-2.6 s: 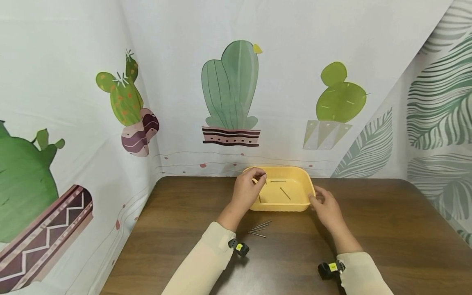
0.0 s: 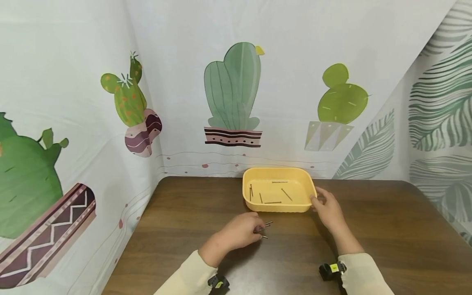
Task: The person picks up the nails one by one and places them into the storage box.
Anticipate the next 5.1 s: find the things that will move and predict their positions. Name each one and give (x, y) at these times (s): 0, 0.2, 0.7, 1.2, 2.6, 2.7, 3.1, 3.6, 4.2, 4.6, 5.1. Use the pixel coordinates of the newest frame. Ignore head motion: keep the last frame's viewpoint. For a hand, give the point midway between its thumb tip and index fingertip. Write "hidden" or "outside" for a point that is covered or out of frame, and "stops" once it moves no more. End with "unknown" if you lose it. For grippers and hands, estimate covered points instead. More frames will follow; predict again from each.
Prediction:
metal nail: (263, 237) (263, 237) (263, 237) (264, 237) (264, 241) (265, 242) (265, 241) (265, 238) (263, 244) (264, 261) (264, 261)
left hand: (265, 236) (266, 240) (262, 243) (262, 243) (265, 242) (265, 242) (266, 242) (268, 238) (269, 230) (267, 233) (265, 250)

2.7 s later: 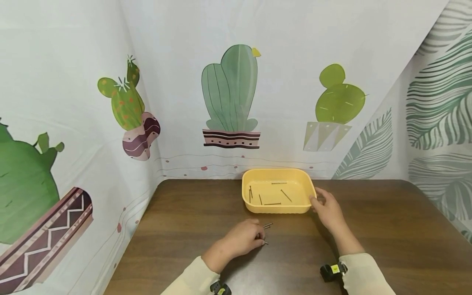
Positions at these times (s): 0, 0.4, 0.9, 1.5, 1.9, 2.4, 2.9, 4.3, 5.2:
metal nail: (265, 243) (265, 243) (265, 240) (263, 246) (264, 263) (264, 263) (265, 265) (266, 260) (267, 244)
left hand: (265, 244) (266, 244) (268, 239) (269, 232) (267, 234) (265, 251) (266, 264) (260, 264) (265, 249)

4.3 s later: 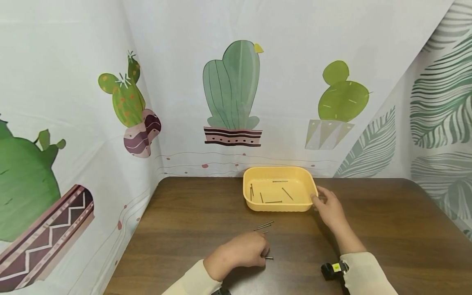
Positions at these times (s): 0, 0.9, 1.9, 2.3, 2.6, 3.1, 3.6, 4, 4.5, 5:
metal nail: (267, 258) (268, 242) (261, 202) (255, 197) (255, 194) (255, 189) (254, 188) (255, 193) (258, 200) (258, 200)
left hand: (261, 262) (266, 247) (263, 208) (264, 197) (265, 192) (266, 185) (264, 182) (263, 174) stops

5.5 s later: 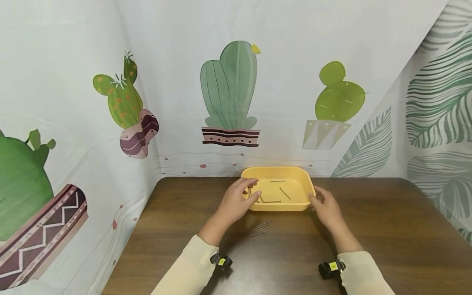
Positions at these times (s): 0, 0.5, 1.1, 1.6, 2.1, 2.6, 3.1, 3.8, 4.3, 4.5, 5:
metal nail: (257, 234) (257, 234) (257, 234) (258, 235) (259, 238) (261, 236) (263, 233) (256, 227) (255, 223) (254, 218) (252, 202)
left hand: (261, 187) (258, 212) (256, 237) (253, 240) (252, 238) (254, 236) (257, 233) (258, 225) (257, 218) (256, 214) (253, 200)

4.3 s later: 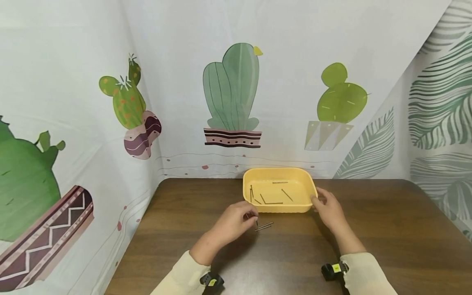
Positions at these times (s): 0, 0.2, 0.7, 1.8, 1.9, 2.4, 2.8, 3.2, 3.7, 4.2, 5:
metal nail: (257, 224) (256, 219) (254, 203) (257, 188) (257, 187) (257, 185) (257, 184) (266, 200) stops
left hand: (259, 219) (258, 215) (255, 201) (260, 183) (260, 182) (261, 180) (261, 177) (259, 170) (257, 173) (259, 181) (265, 215)

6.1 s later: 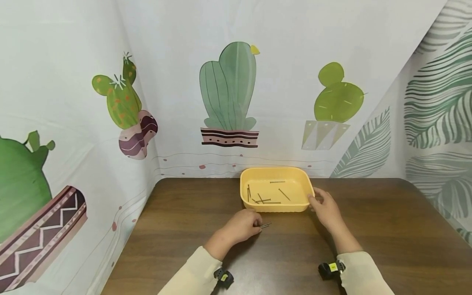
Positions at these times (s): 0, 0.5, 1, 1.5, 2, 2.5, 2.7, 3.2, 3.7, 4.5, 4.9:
metal nail: (264, 225) (264, 227) (263, 227) (263, 227) (263, 226) (261, 223) (260, 222) (256, 215) (252, 201) (249, 187) (250, 187)
left hand: (263, 230) (259, 231) (258, 231) (258, 232) (258, 231) (257, 229) (258, 227) (257, 221) (254, 205) (254, 187) (255, 186)

